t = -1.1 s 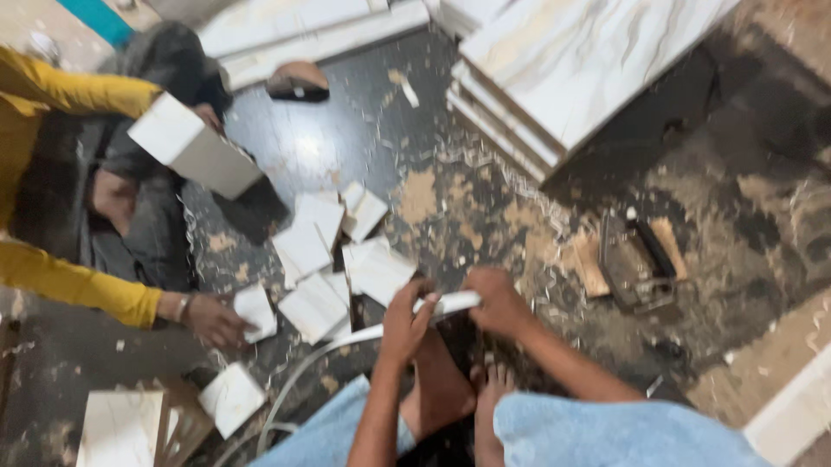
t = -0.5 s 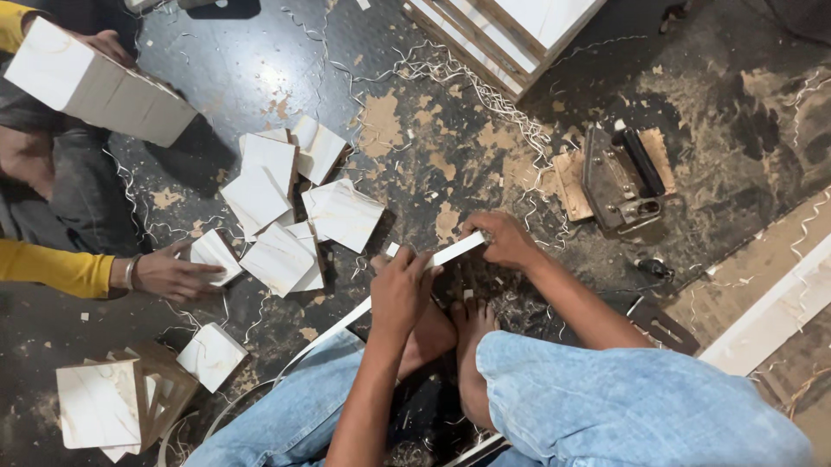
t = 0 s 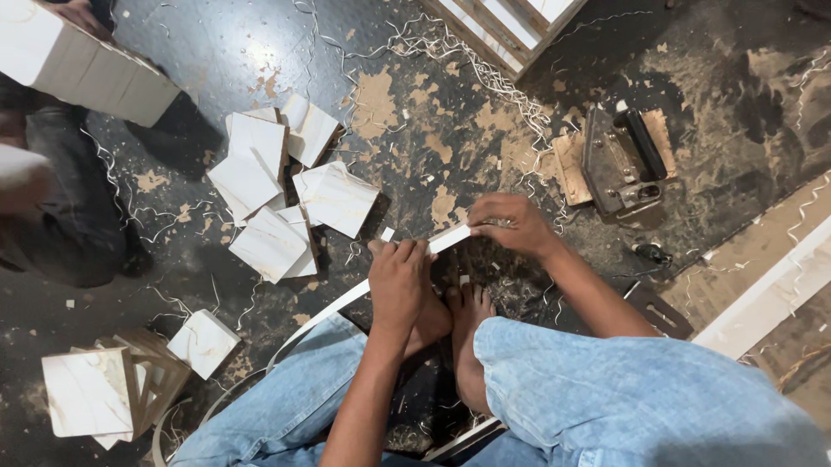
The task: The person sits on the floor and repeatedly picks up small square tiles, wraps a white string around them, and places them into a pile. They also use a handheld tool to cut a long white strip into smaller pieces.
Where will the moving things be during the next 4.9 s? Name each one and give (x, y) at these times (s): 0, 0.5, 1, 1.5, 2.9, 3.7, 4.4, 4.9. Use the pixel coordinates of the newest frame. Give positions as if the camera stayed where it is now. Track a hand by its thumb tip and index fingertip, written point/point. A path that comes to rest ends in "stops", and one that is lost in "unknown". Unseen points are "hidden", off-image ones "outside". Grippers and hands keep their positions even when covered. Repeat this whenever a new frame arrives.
metal clothes iron with black handle: (623, 161) (623, 161) (623, 161) (563, 216) (443, 238) (419, 247) (613, 149) (617, 144)
small square white tile: (441, 244) (460, 236) (463, 233) (464, 230) (430, 251) (425, 256) (472, 233) (462, 242)
long white edge banding strip: (322, 315) (329, 300) (323, 303) (313, 308) (299, 321) (286, 327) (262, 324) (262, 324)
left hand: (432, 257)/(425, 244) (466, 240)/(460, 220) (468, 240)/(459, 228) (469, 235)/(460, 231) (424, 257)/(423, 244) (429, 261)/(425, 240) (433, 259)/(440, 236) (426, 270)/(429, 249)
right hand: (475, 232)/(474, 227) (476, 228)/(472, 217) (618, 132)/(640, 103) (575, 155)/(571, 175) (445, 216)/(480, 210) (428, 226)/(454, 210) (635, 90)/(625, 110) (477, 187)/(464, 190)

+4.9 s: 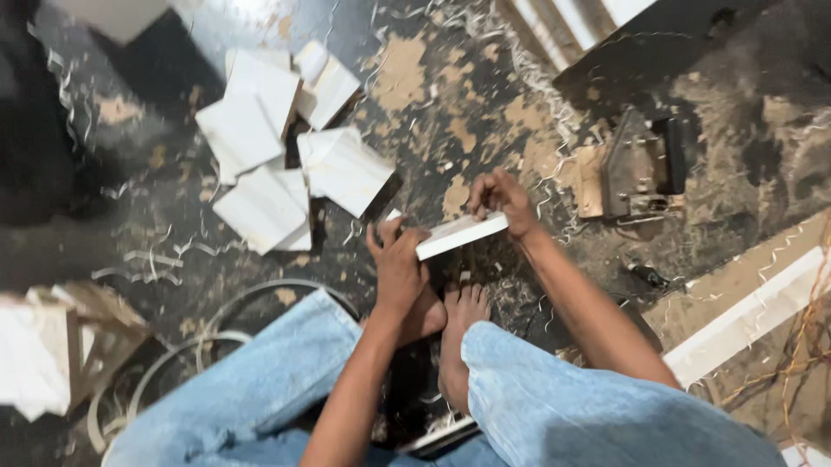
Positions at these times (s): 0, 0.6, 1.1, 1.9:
left hand: (419, 257)/(427, 236) (426, 249)/(424, 225) (426, 245)/(419, 230) (470, 188)/(463, 201)
right hand: (488, 180)/(473, 181) (569, 152)/(516, 151) (486, 226)/(484, 203) (478, 219)/(476, 197)

